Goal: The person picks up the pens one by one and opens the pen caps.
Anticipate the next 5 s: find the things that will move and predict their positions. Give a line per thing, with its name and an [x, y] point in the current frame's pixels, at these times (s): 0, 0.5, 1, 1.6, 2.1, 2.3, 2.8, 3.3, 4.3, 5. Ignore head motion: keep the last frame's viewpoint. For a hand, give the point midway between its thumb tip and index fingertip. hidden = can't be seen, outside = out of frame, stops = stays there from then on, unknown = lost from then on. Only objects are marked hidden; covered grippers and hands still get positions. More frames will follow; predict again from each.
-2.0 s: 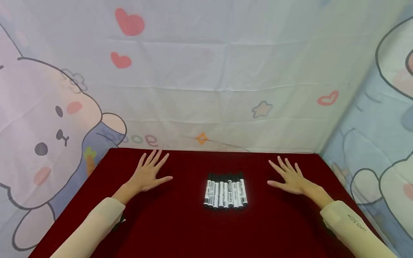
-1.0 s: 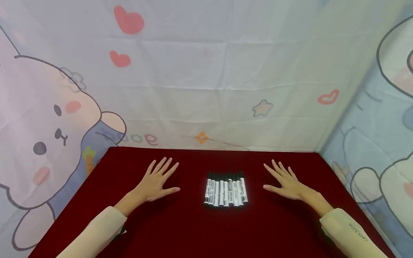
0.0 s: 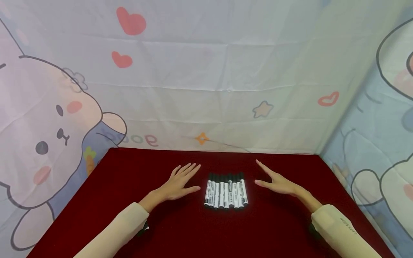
white marker pen: [208, 192] [208, 192] [208, 192] [208, 194] [203, 190] [201, 190] [194, 184] [202, 186] [213, 186] [217, 187]
black pen cap: [210, 176] [210, 176] [210, 176] [211, 177] [210, 177] [210, 178] [208, 176] [218, 181] [231, 186] [232, 187]
left hand: [199, 173] [206, 175] [209, 177] [209, 181] [205, 185] [202, 186] [196, 181] [204, 183] [213, 183] [215, 182]

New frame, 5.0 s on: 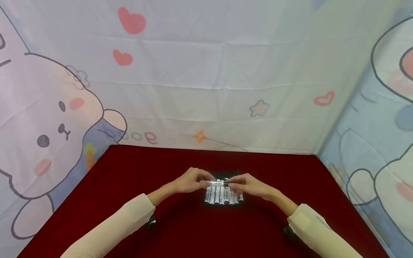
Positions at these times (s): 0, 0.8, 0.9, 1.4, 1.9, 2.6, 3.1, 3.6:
white marker pen: [213, 183] [211, 179] [211, 180] [209, 179] [199, 177] [185, 175] [184, 169] [183, 167]
black pen cap: [228, 183] [227, 180] [226, 181] [224, 180] [237, 176] [253, 170] stops

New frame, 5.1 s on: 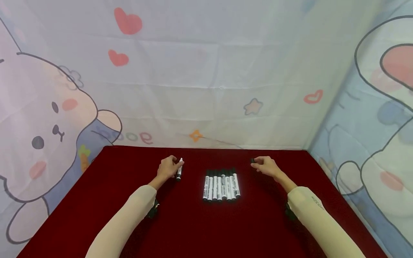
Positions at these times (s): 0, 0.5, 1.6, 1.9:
left hand: [181, 159] [184, 161] [204, 177] [206, 178]

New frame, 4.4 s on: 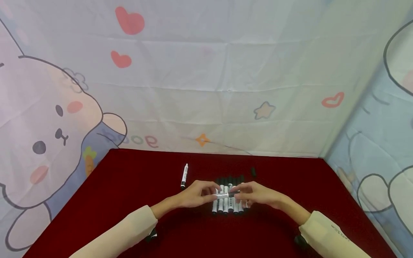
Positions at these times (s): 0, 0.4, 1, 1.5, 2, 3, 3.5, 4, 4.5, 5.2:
white marker pen: [218, 196] [218, 195] [218, 197] [198, 179] [203, 186] [193, 185] [188, 180] [180, 173] stops
black pen cap: [233, 195] [232, 195] [232, 198] [260, 183] [255, 186] [254, 188] [254, 188] [253, 189] stops
left hand: [217, 190] [219, 190] [220, 193] [201, 180] [202, 182] [196, 181] [190, 175] [182, 168] stops
right hand: [230, 190] [230, 194] [229, 195] [250, 182] [247, 184] [249, 186] [249, 186] [247, 187] stops

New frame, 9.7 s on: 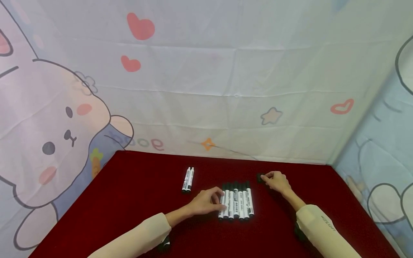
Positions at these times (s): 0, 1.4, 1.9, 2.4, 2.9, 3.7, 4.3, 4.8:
white marker pen: [222, 204] [210, 206] [213, 204] [220, 207] [222, 208] [224, 205] [227, 201] [203, 193]
black pen cap: [224, 186] [221, 193] [230, 193] [237, 202] [239, 206] [239, 208] [241, 202] [270, 188]
left hand: [222, 197] [209, 203] [212, 200] [217, 203] [217, 205] [227, 203] [229, 198] [207, 191]
right hand: [259, 174] [256, 185] [249, 188] [238, 193] [235, 201] [233, 205] [237, 200] [260, 188]

